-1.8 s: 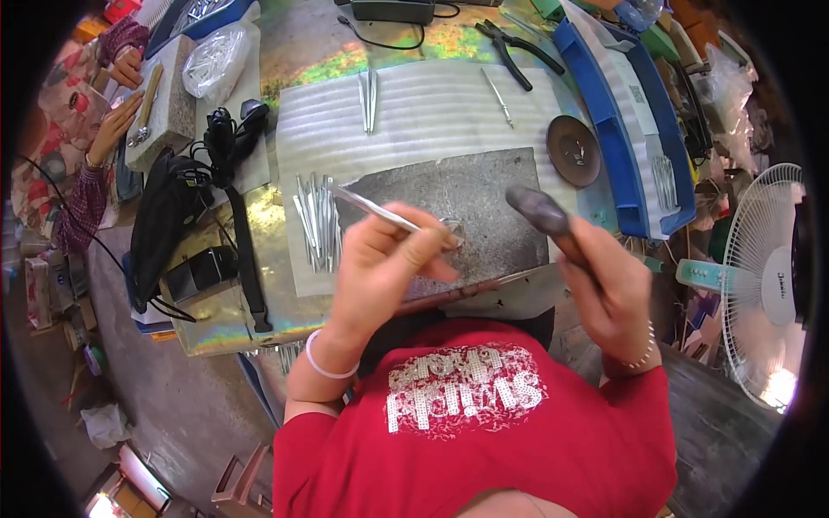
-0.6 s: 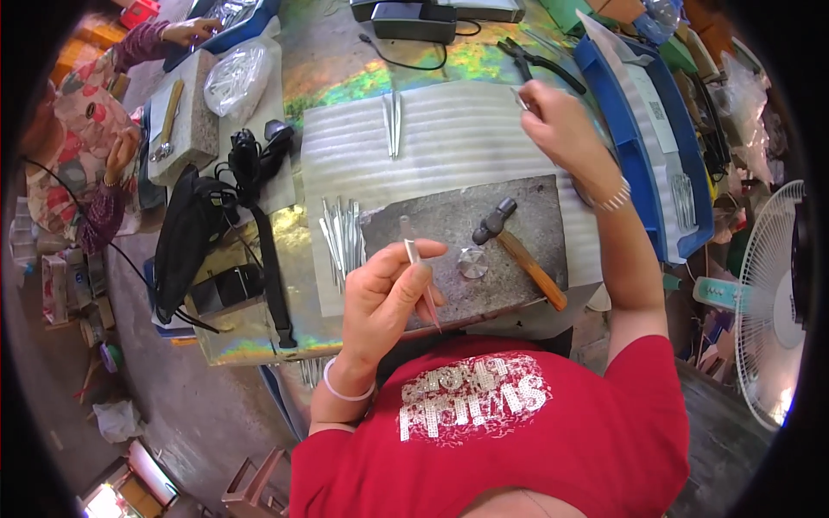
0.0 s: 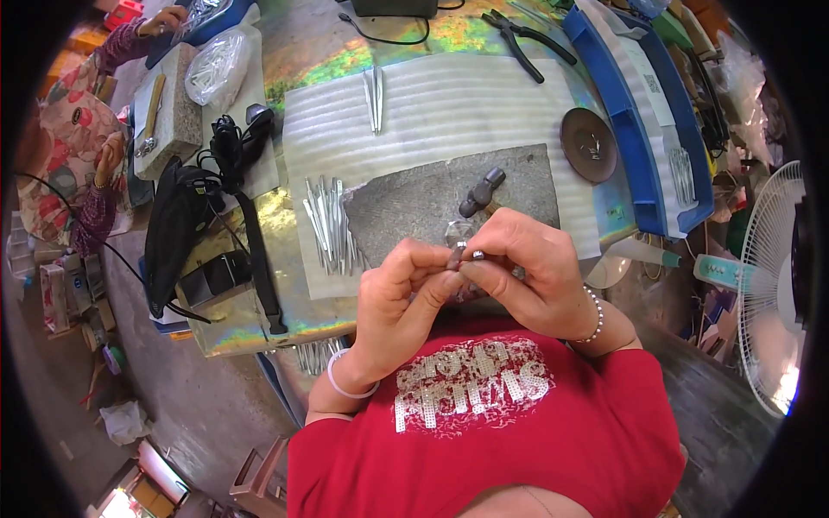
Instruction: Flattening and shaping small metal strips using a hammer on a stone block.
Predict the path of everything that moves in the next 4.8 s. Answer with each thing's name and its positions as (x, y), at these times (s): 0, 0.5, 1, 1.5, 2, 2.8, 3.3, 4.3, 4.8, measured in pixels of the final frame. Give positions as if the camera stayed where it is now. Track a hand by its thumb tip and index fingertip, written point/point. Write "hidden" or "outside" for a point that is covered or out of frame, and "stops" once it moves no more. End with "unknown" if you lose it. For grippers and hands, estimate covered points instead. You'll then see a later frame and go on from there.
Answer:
ball-peen hammer with wooden handle: (494, 208) (494, 208) (494, 208) (494, 208) (494, 208) (494, 208) (515, 217) (495, 285) (550, 296)
tapered silver metal strip: (455, 262) (466, 261) (463, 290) (460, 299) (462, 287) (398, 242) (420, 230) (457, 249) (475, 260)
silver metal strip with screw tip: (477, 256) (475, 253) (465, 278) (464, 301) (468, 287) (508, 97) stops
left hand: (453, 274)/(451, 259) (466, 283)/(461, 270) (470, 284)/(464, 279) (475, 279)/(462, 275) (472, 272)/(461, 265) (425, 255)/(424, 247) (447, 237)/(448, 232) (467, 270)/(470, 251) (457, 261)/(467, 250)
right hand: (473, 263)/(474, 250) (469, 272)/(473, 254) (468, 249)/(480, 257) (464, 232)/(478, 248) (479, 215)/(484, 232) (534, 140)/(537, 120) (530, 250)/(528, 215) (492, 302)/(486, 264) (569, 326)/(565, 275)

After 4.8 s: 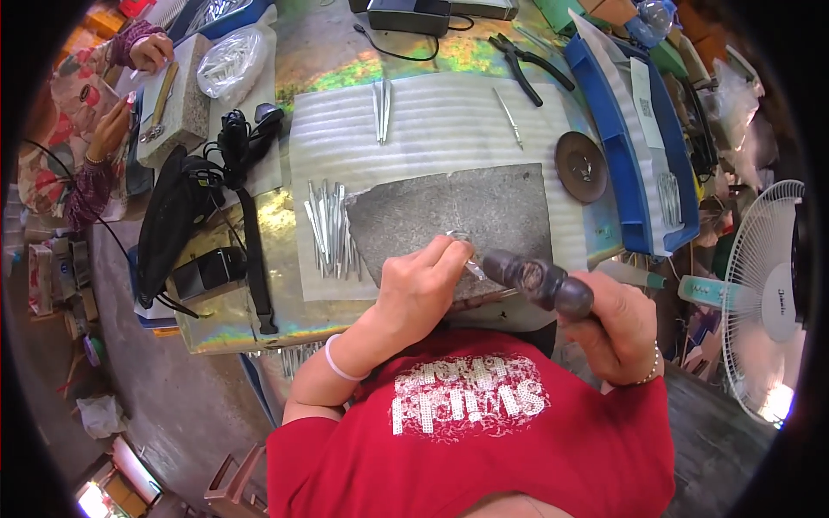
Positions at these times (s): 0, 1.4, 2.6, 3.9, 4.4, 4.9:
ball-peen hammer with wooden handle: (551, 287) (587, 303) (510, 213) stops
tapered silver metal strip: (471, 267) (477, 259) (398, 255) (471, 277) (473, 279) (456, 307)
silver metal strip with screw tip: (508, 117) (508, 117) (504, 100) (481, 272) (481, 272) (460, 311)
left hand: (454, 267)/(465, 257) (462, 258)/(465, 255) (411, 255)/(419, 239) (464, 299)/(458, 286) (469, 301)/(464, 291) (467, 293)/(455, 293)
right hand: (562, 327)/(561, 275) (587, 341)/(592, 288) (511, 108)/(514, 93) (473, 287)/(476, 272) (472, 287)/(479, 275) (463, 263)/(473, 271)

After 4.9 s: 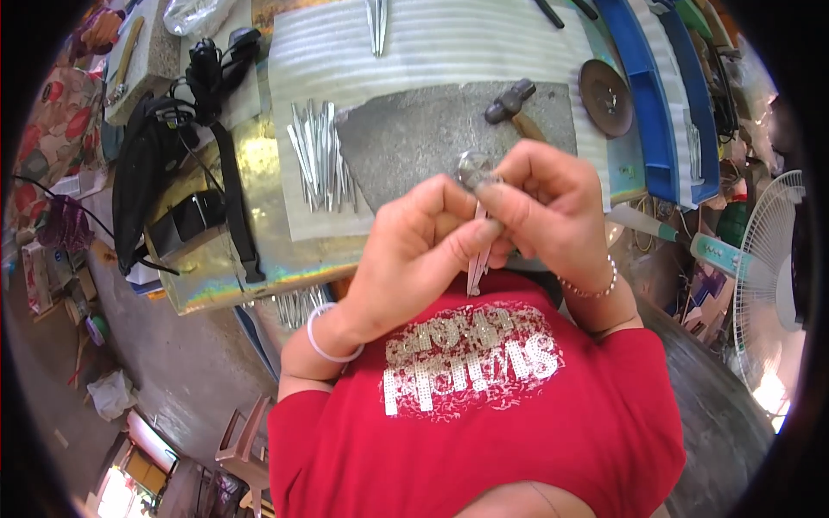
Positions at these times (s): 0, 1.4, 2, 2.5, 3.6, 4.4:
ball-peen hammer with wooden handle: (526, 126) (526, 126) (526, 126) (526, 126) (526, 126) (572, 167)
tapered silver metal strip: (475, 246) (495, 269) (498, 260) (512, 249) (384, 206) (420, 153)
silver metal strip with screw tip: (484, 251) (504, 269) (507, 261) (520, 252) (553, 59) (553, 59)
left hand: (490, 229)/(475, 228) (525, 253)/(498, 244) (515, 239)/(497, 236) (531, 253)/(510, 241) (414, 209)/(416, 201) (458, 167)/(459, 160)
right hand: (486, 190)/(498, 200) (520, 194)/(523, 215) (516, 185)/(519, 206) (536, 180)/(519, 191) (575, 98)/(578, 84) (561, 184)/(556, 167)

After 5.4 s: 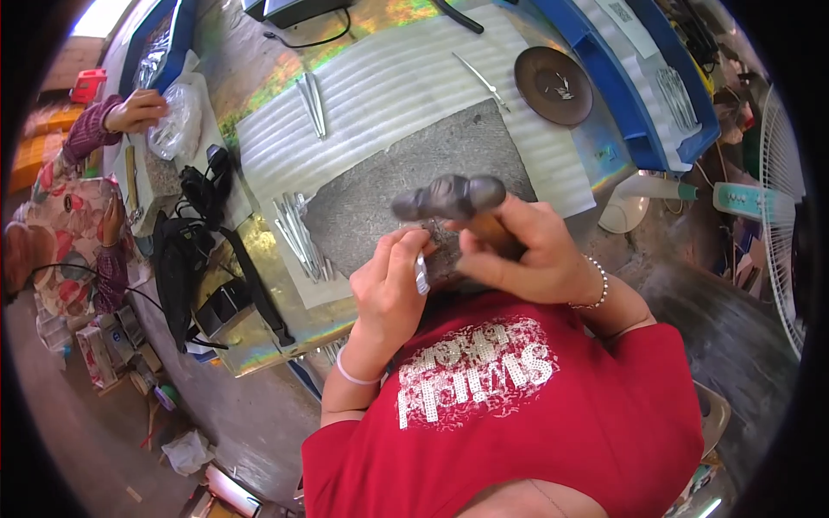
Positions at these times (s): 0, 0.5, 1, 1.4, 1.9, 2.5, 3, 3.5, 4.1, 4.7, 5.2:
ball-peen hammer with wooden handle: (477, 223) (471, 268) (500, 298) (577, 267) (471, 177) (475, 187) stops
tapered silver metal strip: (421, 269) (439, 249) (443, 242) (379, 237) (335, 235) (351, 239) (436, 262) (483, 267) (477, 265) (473, 290) (478, 313)
silver metal strip with screw tip: (481, 80) (481, 80) (481, 80) (481, 80) (481, 80) (492, 78) (528, 207) (491, 265) (484, 258) (483, 290) (489, 309)
left hand: (418, 251)/(424, 235) (419, 245)/(429, 233) (424, 244)/(429, 235) (424, 251)/(419, 239) (355, 245)/(362, 220) (376, 251)/(374, 221) (437, 269)/(438, 235) (478, 288)/(476, 273) (482, 290)/(474, 286) (487, 258)/(474, 266) (504, 288)/(480, 292)
right hand: (470, 265)/(456, 218) (510, 297)/(478, 252) (536, 326)/(514, 272) (572, 307)/(565, 246) (508, 204)/(489, 161) (480, 63)/(487, 55) (537, 214)/(523, 182) (490, 275)/(485, 259) (477, 271)/(490, 268) (474, 218)/(489, 232) (495, 240)/(503, 255)

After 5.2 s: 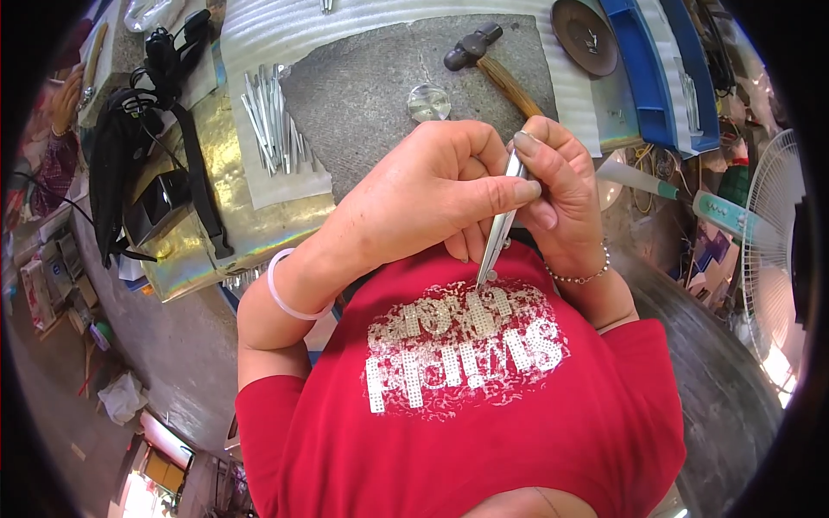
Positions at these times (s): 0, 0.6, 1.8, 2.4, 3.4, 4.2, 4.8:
tapered silver metal strip: (497, 218) (467, 226) (422, 159) (436, 220) (422, 223) (418, 225) (412, 216)
silver metal strip with screw tip: (506, 218) (476, 226) (560, 83) stops
left hand: (540, 187)/(501, 193) (474, 186)/(463, 197) (391, 139)/(391, 139) (431, 242)/(423, 226) (422, 231)/(428, 217) (429, 235)/(409, 229) (416, 217)/(418, 217)
right hand: (529, 135)/(533, 156) (467, 144)/(485, 166) (551, 130)/(549, 97) (440, 192)/(437, 189) (413, 176)/(416, 182) (412, 175)/(402, 183) (408, 167)/(395, 170)

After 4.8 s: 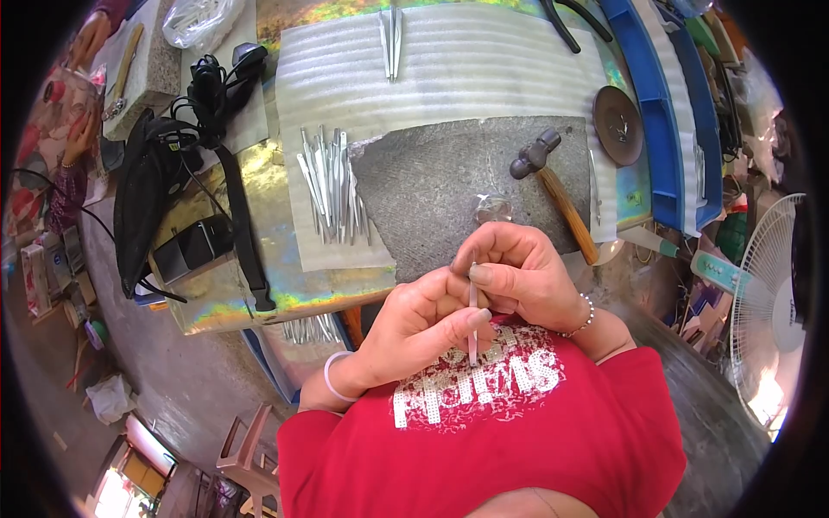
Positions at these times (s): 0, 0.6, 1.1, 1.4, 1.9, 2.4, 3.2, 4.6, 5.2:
tapered silver metal strip: (473, 312) (460, 320) (466, 324) (473, 318) (479, 309) (476, 317) (442, 338) (474, 327) (473, 322)
left hand: (476, 312)/(474, 310) (464, 326)/(473, 263) (467, 331)/(482, 260) (474, 321)/(489, 254) (476, 312)/(488, 248) (472, 320)/(479, 272) (446, 342)/(453, 322) (479, 330)/(485, 305) (478, 321)/(481, 302)
right hand: (475, 273)/(462, 271) (472, 274)/(459, 248) (478, 280)/(467, 251) (484, 272)/(473, 245) (490, 265)/(475, 242) (486, 276)/(471, 257) (448, 290)/(435, 293) (479, 285)/(468, 290) (524, 282)/(508, 254)

